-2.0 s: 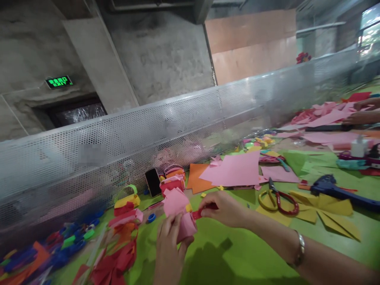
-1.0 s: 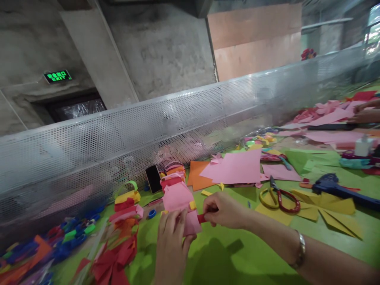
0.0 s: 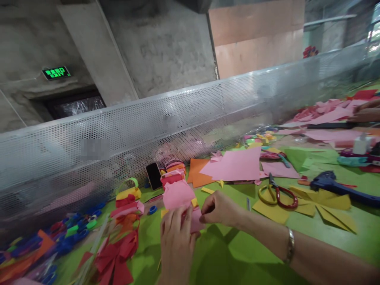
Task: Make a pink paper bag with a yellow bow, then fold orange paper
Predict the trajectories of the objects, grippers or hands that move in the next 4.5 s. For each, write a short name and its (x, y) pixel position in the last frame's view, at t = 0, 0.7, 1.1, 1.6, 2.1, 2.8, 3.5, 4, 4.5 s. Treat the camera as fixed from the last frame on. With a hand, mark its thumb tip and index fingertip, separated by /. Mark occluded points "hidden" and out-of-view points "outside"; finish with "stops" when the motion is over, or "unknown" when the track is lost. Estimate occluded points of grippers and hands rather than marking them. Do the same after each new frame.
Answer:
pink paper bag with yellow strap: (181, 203) (171, 210) (172, 212) (173, 211) (175, 212) (156, 216) (181, 245) (171, 222) (171, 213)
red paper strip: (202, 217) (209, 219) (232, 206) (239, 219) (239, 213) (193, 191) (198, 264) (192, 234) (186, 223)
left hand: (193, 228)/(192, 208) (191, 225)/(191, 224) (190, 227)/(196, 231) (191, 226)/(197, 234) (191, 228)/(199, 229) (181, 217)/(176, 218) (188, 220)/(189, 227) (189, 226)/(193, 226) (183, 230)/(189, 233)
right hand: (203, 222)/(203, 224) (204, 224)/(204, 231) (199, 226)/(200, 229) (199, 228)/(203, 232) (202, 226)/(205, 228) (192, 219)/(190, 213) (191, 221)/(190, 225) (196, 218)/(198, 226) (195, 215)/(197, 220)

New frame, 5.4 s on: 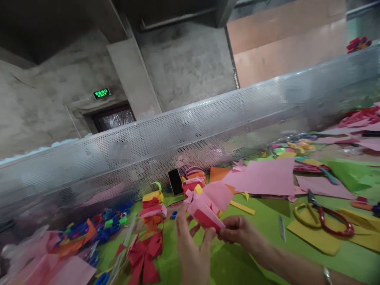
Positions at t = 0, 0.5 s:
pink paper bag with yellow strap: (208, 206) (217, 210)
left hand: (206, 223)/(186, 207) (208, 229)/(196, 209)

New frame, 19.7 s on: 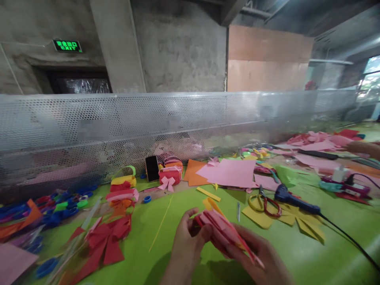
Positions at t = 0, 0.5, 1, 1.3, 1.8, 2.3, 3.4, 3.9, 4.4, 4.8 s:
pink paper bag with yellow strap: (226, 234) (226, 242) (223, 248) (227, 254) (235, 251) (221, 250) (222, 235) (220, 231) (213, 232) (217, 239)
red paper strip: (216, 241) (220, 250) (221, 258) (222, 261) (223, 266) (211, 260) (214, 247) (218, 242) (203, 236) (209, 243)
left hand: (212, 220)/(200, 211) (211, 219)/(202, 202) (208, 222)/(199, 203) (216, 227)/(204, 207) (213, 227)/(209, 211) (205, 218)/(202, 216) (203, 216)/(201, 217) (203, 214)/(191, 208) (213, 229)/(204, 221) (215, 240)/(210, 224)

